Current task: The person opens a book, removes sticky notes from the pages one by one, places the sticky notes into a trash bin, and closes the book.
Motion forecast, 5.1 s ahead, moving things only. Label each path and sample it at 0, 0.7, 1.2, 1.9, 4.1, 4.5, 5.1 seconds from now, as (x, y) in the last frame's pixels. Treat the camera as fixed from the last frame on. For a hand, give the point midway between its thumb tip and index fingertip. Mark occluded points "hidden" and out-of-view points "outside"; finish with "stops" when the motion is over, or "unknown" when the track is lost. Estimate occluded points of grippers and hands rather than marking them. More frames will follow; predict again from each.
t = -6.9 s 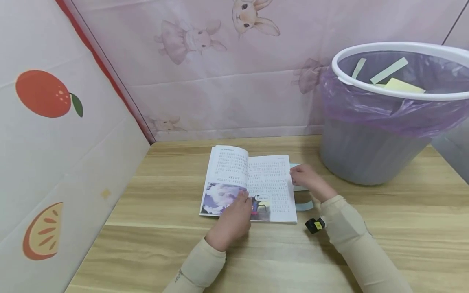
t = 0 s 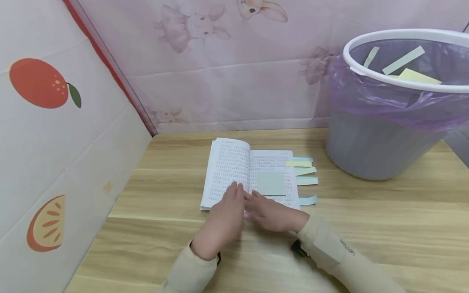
left hand: (238, 200) (245, 199) (248, 202) stops
right hand: (237, 205) (254, 205) (275, 188) (277, 178) (437, 53) (324, 131) (298, 164)

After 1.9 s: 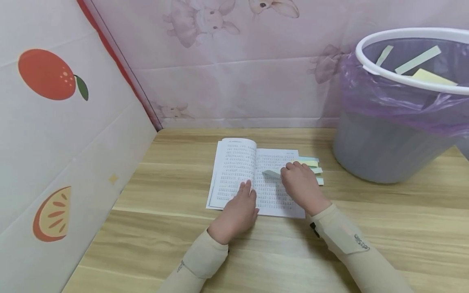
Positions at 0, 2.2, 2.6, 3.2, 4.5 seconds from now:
narrow yellow sticky strip: (306, 164) (306, 164) (306, 164) (298, 164) (296, 163)
right hand: (282, 178) (457, 53) (333, 131) (304, 164) (299, 161)

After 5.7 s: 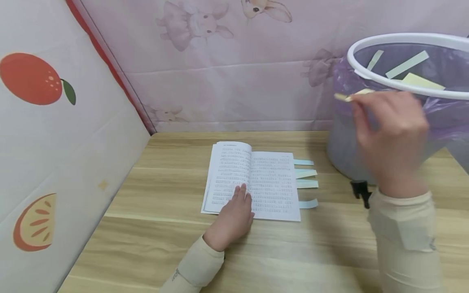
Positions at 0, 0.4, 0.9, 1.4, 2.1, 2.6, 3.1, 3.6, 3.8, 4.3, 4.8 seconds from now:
narrow yellow sticky strip: (353, 96) (434, 54) hidden hidden hidden hidden hidden hidden hidden hidden hidden
left hand: (247, 205) (247, 204) (247, 204) (247, 204) (247, 204) (247, 204) (247, 204) (241, 206) (238, 219) (242, 203) (241, 198)
right hand: (353, 98) (434, 63) (431, 74) (336, 139) (298, 175) (294, 180) (288, 175) (245, 187) (236, 196) (238, 206) (280, 170)

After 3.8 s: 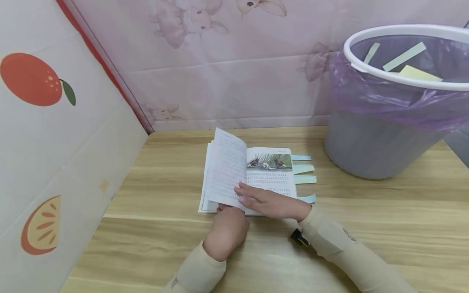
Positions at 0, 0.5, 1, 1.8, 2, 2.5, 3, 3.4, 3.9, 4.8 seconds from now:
left hand: (238, 217) (241, 201) (240, 196) (240, 196) (239, 196) (239, 196) (248, 201) (243, 197) (224, 173) (242, 194)
right hand: (235, 194) (237, 204) (279, 167) (292, 165) (292, 165) (291, 156) (263, 162) (250, 184) (246, 192) (264, 195)

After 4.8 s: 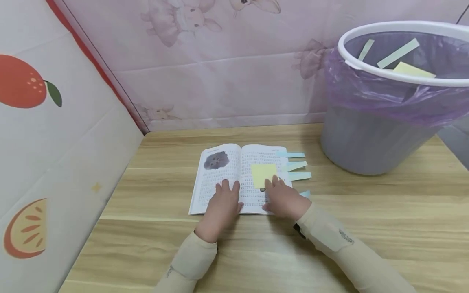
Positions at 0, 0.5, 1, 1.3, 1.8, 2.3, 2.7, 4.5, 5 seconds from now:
yellow square sticky note: (264, 175) (266, 177) (262, 173) (262, 170) (267, 167) (273, 160) (278, 155) hidden hidden
left hand: (237, 194) (248, 197) stops
right hand: (260, 194) (269, 193) (266, 176) (267, 173) (274, 167) (280, 158) (286, 153) (450, 63) (302, 165)

